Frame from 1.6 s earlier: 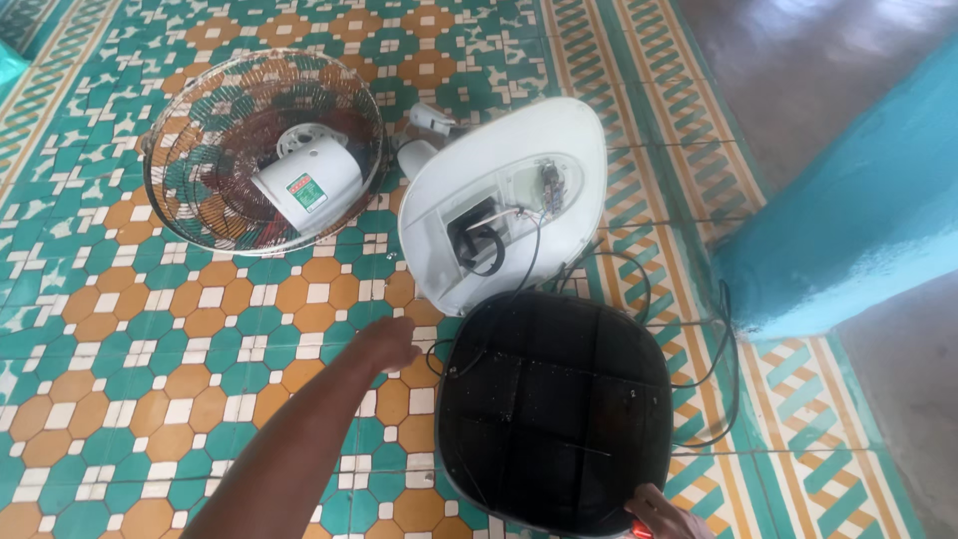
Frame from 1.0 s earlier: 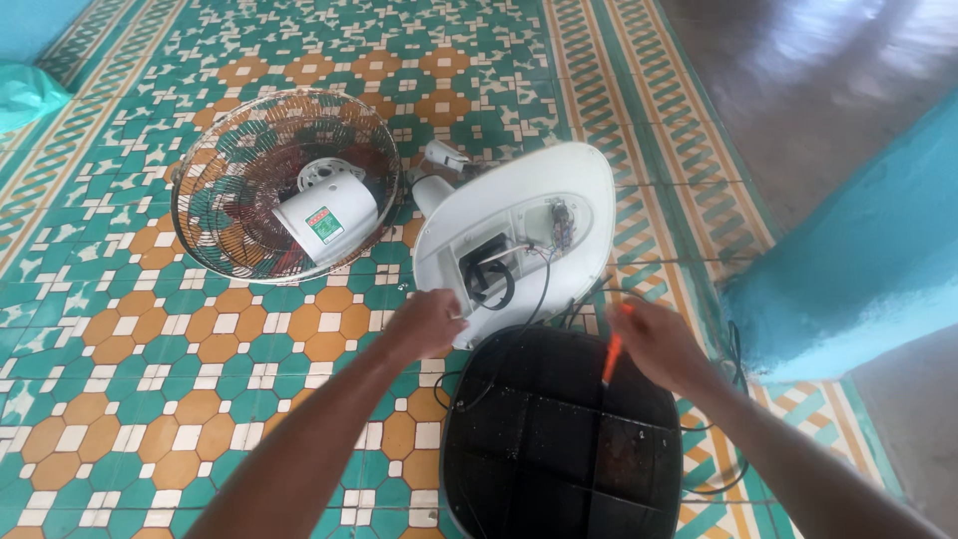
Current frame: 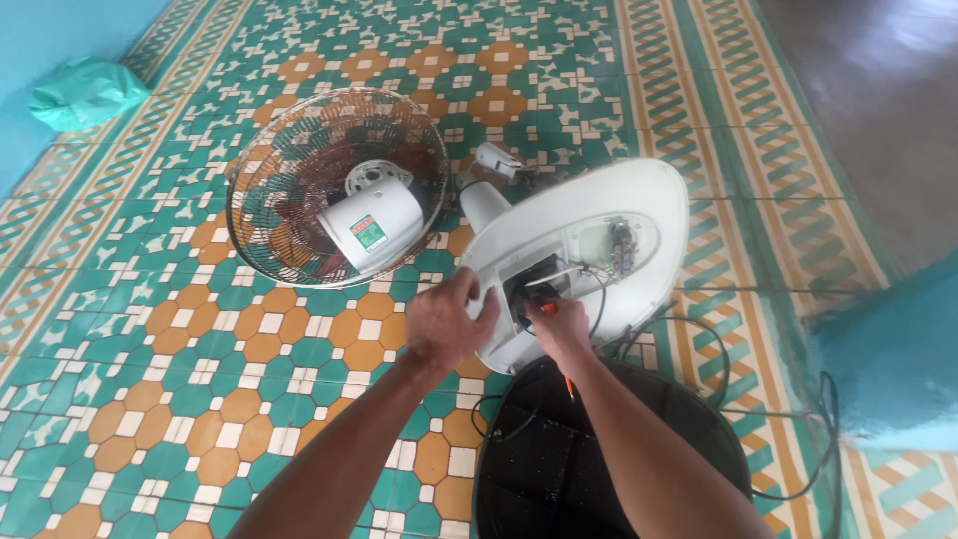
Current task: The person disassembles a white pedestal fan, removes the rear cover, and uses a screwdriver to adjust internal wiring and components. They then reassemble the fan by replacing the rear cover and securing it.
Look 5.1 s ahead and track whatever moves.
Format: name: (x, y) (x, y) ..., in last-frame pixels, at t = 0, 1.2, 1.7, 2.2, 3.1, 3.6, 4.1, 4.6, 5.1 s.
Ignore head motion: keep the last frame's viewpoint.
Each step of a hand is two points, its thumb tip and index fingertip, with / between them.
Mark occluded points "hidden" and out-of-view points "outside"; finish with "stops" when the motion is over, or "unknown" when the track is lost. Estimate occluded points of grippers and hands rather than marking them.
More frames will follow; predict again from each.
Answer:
white pedestal fan body with base: (566, 264) (567, 264) (559, 239) (552, 226) (562, 231) (570, 259) (589, 268) (624, 302) (647, 339)
orange screwdriver: (563, 365) (593, 361) (594, 338) (567, 287) (627, 341) (608, 251) (624, 285) (679, 330) (727, 385)
black plastic ring bracket: (536, 302) (547, 300) (535, 278) (524, 250) (531, 234) stops
left hand: (491, 297)/(472, 303) (479, 265)/(471, 268) (462, 235)/(444, 252) (450, 221)/(442, 233) (479, 229)/(465, 245) (515, 272)/(520, 281) (494, 252)/(505, 286) (497, 204)/(522, 210) (493, 203)/(524, 223)
right hand: (527, 307)/(534, 309) (556, 301)/(574, 319) (540, 282)/(542, 303) (520, 258)/(535, 278) (583, 253)/(595, 279) (588, 154)/(596, 191) (619, 215)/(619, 228) (678, 237)/(681, 249) (720, 296)/(741, 290)

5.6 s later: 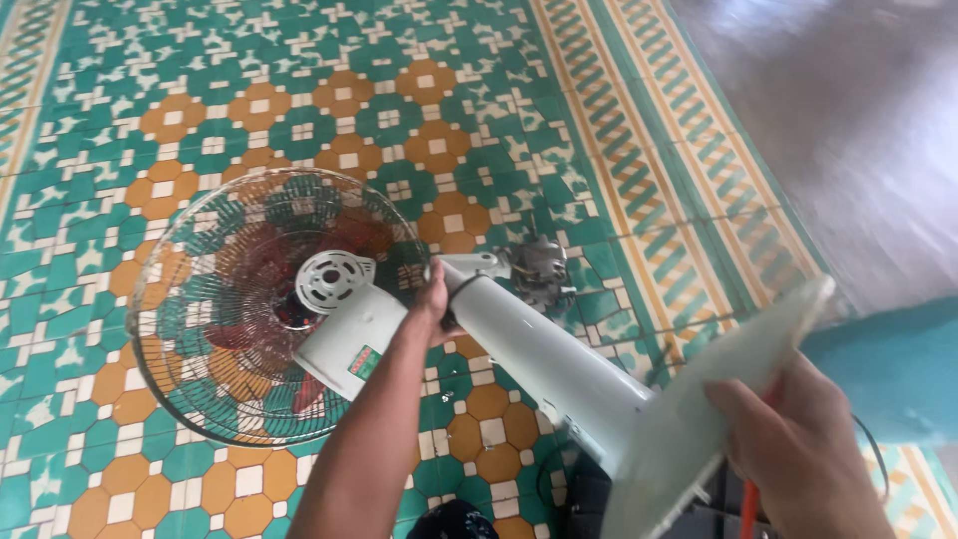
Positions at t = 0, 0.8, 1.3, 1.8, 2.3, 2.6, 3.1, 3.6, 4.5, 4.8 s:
white pedestal fan body with base: (659, 431) (585, 367) (565, 368) (555, 371) (547, 369) hidden hidden hidden hidden hidden
orange screwdriver: (751, 487) (667, 349) (605, 409) (653, 467) (652, 459) (663, 437) (656, 439) (608, 362) (573, 375) (611, 432)
black plastic ring bracket: (578, 442) (578, 442) (544, 455) (581, 498) (589, 492) (589, 474) (580, 470) (563, 453) (527, 463) (553, 449)
left hand: (433, 258)/(458, 275) (490, 293)/(537, 305) (449, 327)/(482, 304) (443, 321)/(476, 306) (440, 326)/(475, 313) unknown
right hand: (718, 383)/(722, 365) (631, 338)/(628, 308) (574, 402)/(575, 397) (605, 463)/(617, 465) (600, 449)/(600, 439) (608, 425)/(603, 414) (618, 423)/(596, 404) (552, 372)/(562, 358) (503, 403)/(547, 339) (534, 378)/(556, 350)

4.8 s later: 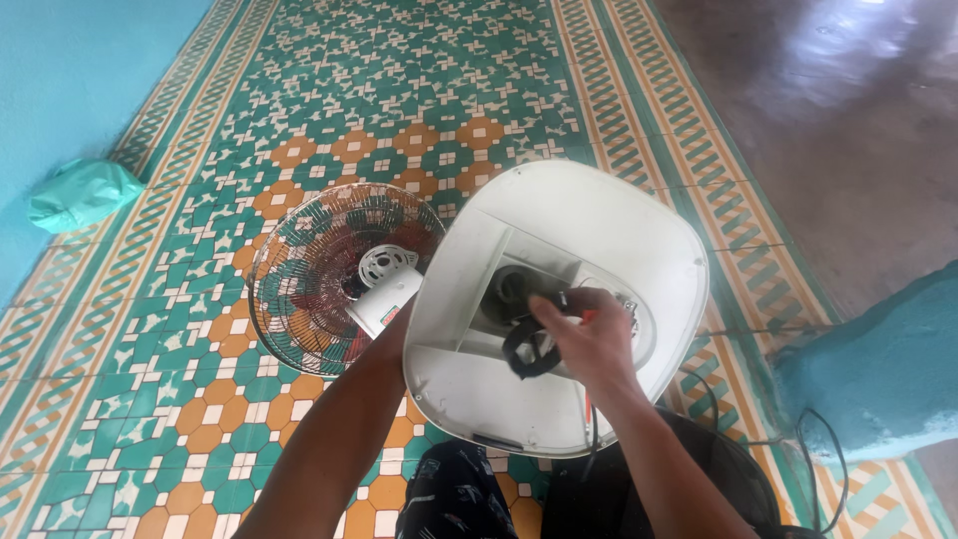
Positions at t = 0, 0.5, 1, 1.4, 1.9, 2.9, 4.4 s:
white pedestal fan body with base: hidden hidden hidden (556, 331) (566, 327) (539, 329) (534, 365)
orange screwdriver: (588, 359) (592, 320) (638, 243) (665, 254) (696, 266) (659, 318) (639, 334)
black plastic ring bracket: (533, 344) (542, 348) (533, 353) (533, 353) (533, 353) (519, 360) (525, 386)
right hand: (531, 306)/(556, 301) (536, 316)/(571, 292) (576, 241)/(648, 179) (609, 201)/(619, 223) (629, 199)/(628, 224) (621, 215)/(628, 247) (610, 251)/(608, 276)

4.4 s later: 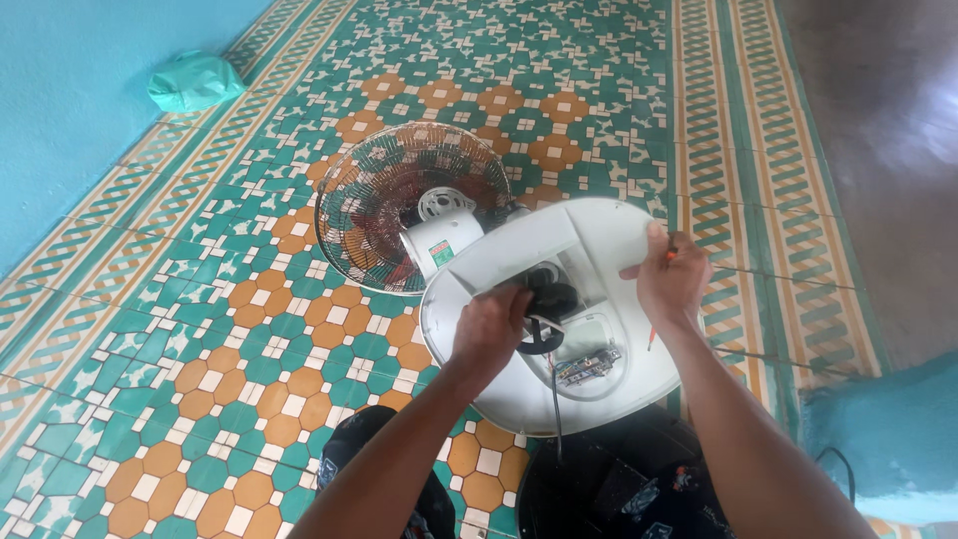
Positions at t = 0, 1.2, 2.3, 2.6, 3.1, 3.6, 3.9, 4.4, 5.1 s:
white pedestal fan body with base: (554, 314) (558, 319) (554, 316) (555, 315) (552, 307) (548, 309) (550, 317) (551, 330) (551, 358)
orange screwdriver: (660, 307) (658, 312) (647, 312) (645, 302) (647, 295) (639, 294) (636, 266) (628, 267) (644, 353)
black plastic ring bracket: (542, 323) (553, 310) (550, 342) (553, 358) (548, 351) (548, 359) (555, 414) stops
left hand: (526, 294)/(521, 294) (523, 313)/(529, 277) (555, 371)/(544, 298) (563, 369)/(542, 314) (560, 377)/(535, 323) (550, 340)/(531, 319) (527, 292)/(524, 293) (536, 300)/(533, 303) (552, 344)/(551, 330)
right hand: (652, 222)/(644, 249) (661, 222)/(651, 249) (645, 215)/(640, 239) (641, 206)/(639, 230) (643, 199)/(637, 227) (631, 197)/(627, 225) (615, 208)/(613, 231) (606, 234)/(604, 248) (594, 330)/(629, 320)

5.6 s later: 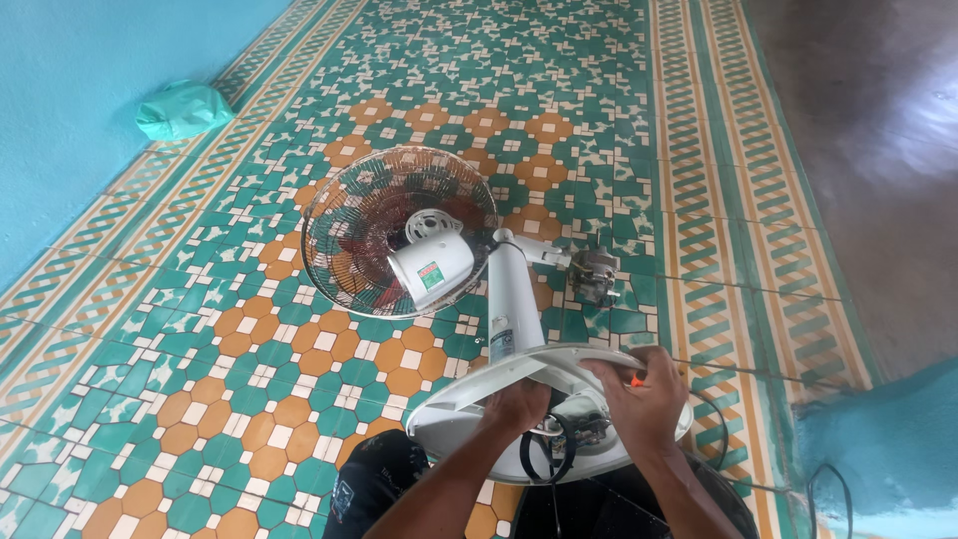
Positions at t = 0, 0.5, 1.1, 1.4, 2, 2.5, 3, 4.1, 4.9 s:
white pedestal fan body with base: (539, 389) (546, 390) (548, 410) (551, 405) (530, 414) (529, 426) (528, 435) (529, 417) (538, 392)
orange screwdriver: (635, 382) (716, 310) (565, 338) (564, 349) (605, 383) (611, 396) (601, 401) (602, 395) (558, 297)
left hand: (545, 372)/(542, 362) (550, 370)/(536, 357) (545, 399)/(541, 387) (500, 436)/(510, 429) (501, 267)/(512, 253) (513, 262)/(505, 265) (513, 250)/(505, 258) (509, 237)/(484, 272) (505, 398)/(512, 404)
right hand: (587, 363)/(625, 355) (659, 307)/(676, 299) (549, 386)/(535, 361) (546, 378)/(526, 368) (558, 404)/(521, 395) (571, 411)/(530, 405) (568, 425)/(523, 411) (563, 414)/(523, 406) (547, 306)/(526, 301)

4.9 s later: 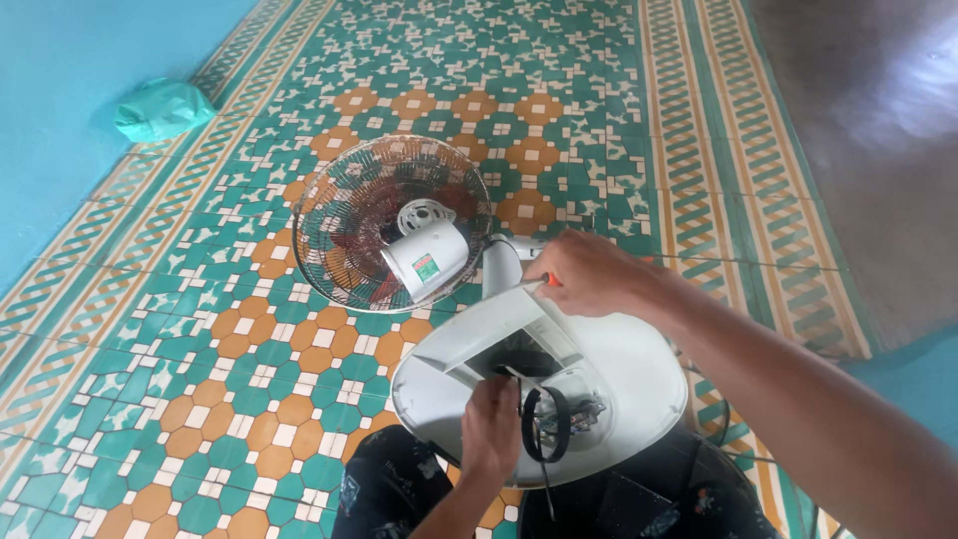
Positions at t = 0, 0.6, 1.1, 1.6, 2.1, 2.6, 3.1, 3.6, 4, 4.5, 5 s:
orange screwdriver: (557, 280) (562, 277) (564, 271) (609, 280) (630, 296) (624, 320) (631, 273) (615, 252) (652, 324) (645, 373) (654, 386)
black plastic ring bracket: (546, 422) (545, 407) (542, 397) (543, 374) (545, 373) (543, 386) (549, 362) (549, 345) (555, 372) (542, 398) (548, 401)
left hand: (508, 380)/(514, 386) (557, 361)/(497, 332) (543, 352)/(528, 364) (532, 350)/(531, 330) (530, 350)/(532, 350) (529, 336)/(515, 326) (519, 331)/(531, 331) (525, 312)/(537, 311) (524, 321)/(523, 319) (525, 350)/(529, 349) (515, 346)/(521, 340)
right hand: (546, 289)/(525, 285) (550, 285)/(535, 277) (554, 280)/(541, 275) (544, 284)/(543, 277) (556, 296)/(555, 285) (560, 310)/(550, 304) (558, 269)/(560, 262) (543, 247)/(546, 240) (557, 311)/(549, 309) (557, 367)/(546, 348) (563, 382)/(553, 357)

